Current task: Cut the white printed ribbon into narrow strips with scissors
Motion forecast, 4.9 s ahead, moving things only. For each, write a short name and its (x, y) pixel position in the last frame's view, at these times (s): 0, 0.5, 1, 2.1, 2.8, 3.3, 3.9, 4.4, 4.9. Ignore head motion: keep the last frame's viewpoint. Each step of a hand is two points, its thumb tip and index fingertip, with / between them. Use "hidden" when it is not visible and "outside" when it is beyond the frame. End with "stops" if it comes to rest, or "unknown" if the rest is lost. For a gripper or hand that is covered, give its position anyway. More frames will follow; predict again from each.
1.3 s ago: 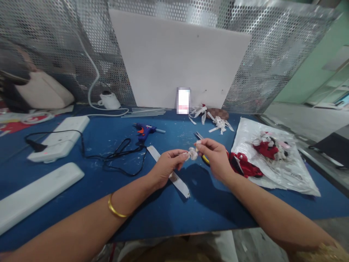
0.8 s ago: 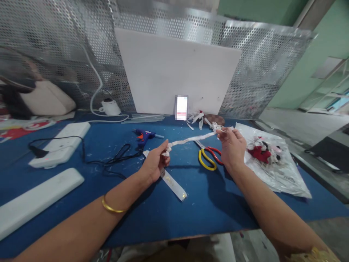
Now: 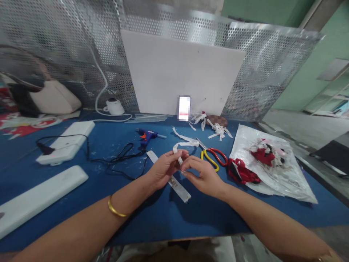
long white printed ribbon: (179, 146) (191, 152) (200, 150) (184, 154) (176, 157) (171, 160) (174, 162) (169, 149) (169, 148)
yellow and red handled scissors: (209, 154) (209, 154) (209, 154) (206, 154) (200, 151) (202, 153) (201, 156) (211, 164) (206, 171)
left hand: (185, 152)/(186, 153) (192, 161)/(189, 160) (194, 165)/(193, 170) (181, 151)/(183, 149) (185, 163)/(183, 162) (185, 158)/(184, 161) (195, 171)/(196, 170) (181, 154)/(180, 153) (181, 154)/(178, 153)
right hand: (184, 174)/(182, 175) (190, 153)/(188, 163) (202, 143)/(201, 147) (209, 161)/(208, 154) (193, 165)/(195, 154) (196, 166)/(197, 159) (192, 170)/(195, 159) (207, 178)/(202, 162) (204, 183)/(198, 168)

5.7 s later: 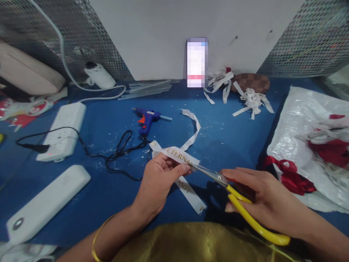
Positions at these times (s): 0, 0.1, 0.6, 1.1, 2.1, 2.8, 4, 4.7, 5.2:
left hand: (192, 165)/(187, 159) (193, 166)/(188, 158) (195, 167)/(189, 157) (198, 171)/(192, 158) (190, 163)/(189, 158) (193, 165)/(190, 155) (194, 166)/(193, 155) (189, 163)/(188, 154) (189, 165)/(186, 149)
right hand: (227, 203)/(218, 180) (226, 204)/(217, 179) (225, 206)/(218, 184) (225, 208)/(217, 186) (227, 204)/(219, 182) (222, 205)/(216, 179) (225, 205)/(217, 186) (224, 205)/(218, 183) (224, 206)/(217, 188)

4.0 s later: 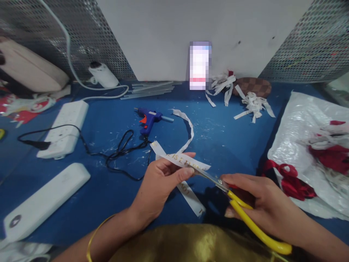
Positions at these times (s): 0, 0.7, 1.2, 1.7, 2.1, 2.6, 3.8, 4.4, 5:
left hand: (195, 168)/(194, 156) (190, 165)/(189, 155) (190, 167)/(188, 151) (196, 171)/(192, 151) (198, 174)/(194, 153) (200, 175)/(196, 154) (188, 160)/(189, 153) (191, 165)/(190, 151) (194, 171)/(192, 153)
right hand: (225, 208)/(217, 188) (224, 208)/(218, 186) (225, 209)/(217, 190) (224, 216)/(218, 196) (223, 216)/(217, 198) (223, 217)/(220, 205) (228, 208)/(218, 182) (224, 212)/(217, 186) (227, 216)/(221, 195)

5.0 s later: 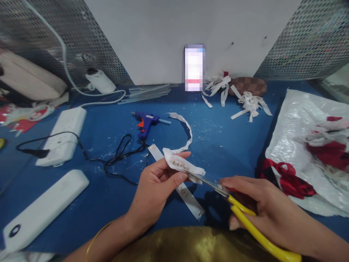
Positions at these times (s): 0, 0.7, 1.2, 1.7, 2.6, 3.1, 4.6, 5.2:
long white printed ribbon: (172, 159) (173, 158) (174, 157) (177, 160) (182, 157) (137, 151) (155, 156) (167, 156)
yellow and red handled scissors: (231, 196) (229, 196) (230, 195) (242, 169) (249, 164) (277, 160) (241, 166) (234, 179)
left hand: (190, 173)/(188, 155) (193, 175)/(191, 155) (169, 150)/(184, 155) (180, 159)/(182, 157) (164, 143)/(172, 141) unknown
right hand: (226, 218)/(219, 197) (224, 219)/(219, 202) (226, 213)/(217, 193) (224, 191)/(224, 163) (235, 182)/(226, 157) (254, 173)/(247, 146) (220, 185)/(222, 159) (226, 203)/(216, 183)

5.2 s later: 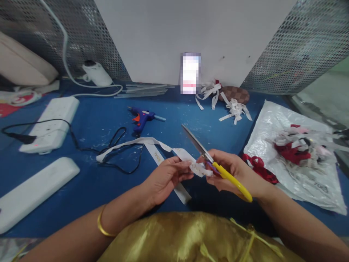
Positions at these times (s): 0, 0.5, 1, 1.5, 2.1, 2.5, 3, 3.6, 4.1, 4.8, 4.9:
yellow and red handled scissors: (215, 164) (222, 152) (220, 163) (219, 173) (214, 173) (213, 173) (214, 174) (214, 176) (211, 176) (214, 173) (214, 173)
left hand: (193, 163)/(192, 162) (185, 156)/(180, 151) (178, 149)/(173, 144) (179, 150)/(173, 144) (182, 154)/(177, 150) (183, 154)/(179, 151) (183, 156)/(179, 151) (184, 157)/(180, 151) (186, 159)/(182, 153) (180, 152)/(181, 149) (181, 153)/(181, 148)
right hand: (208, 182)/(201, 167) (213, 168)/(210, 146) unknown

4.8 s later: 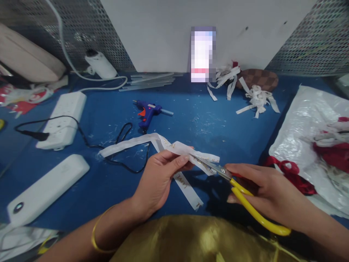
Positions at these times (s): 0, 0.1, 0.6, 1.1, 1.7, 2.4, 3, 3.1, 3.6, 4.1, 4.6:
yellow and red handled scissors: (233, 180) (232, 180) (233, 183) (231, 184) (229, 185) (228, 186) (229, 186) (233, 186) (234, 183) (232, 184) (232, 185)
left hand: (191, 156)/(192, 150) (192, 156)/(192, 150) (195, 160)/(194, 149) (196, 162)/(195, 149) (199, 165)/(197, 151) (202, 169)/(200, 154) (203, 169)/(202, 157) (195, 159)/(200, 154) (193, 157)/(192, 151) (195, 160)/(195, 151) (194, 160)/(193, 150)
right hand: (229, 196)/(220, 172) (229, 196)/(220, 172) (229, 198)/(219, 174) (227, 200)/(218, 175) (226, 203)/(218, 182) (224, 205)/(218, 185) (225, 204)/(219, 190) (227, 204)/(218, 186) (229, 198)/(220, 176) (227, 200)/(219, 178) (227, 202)/(220, 182)

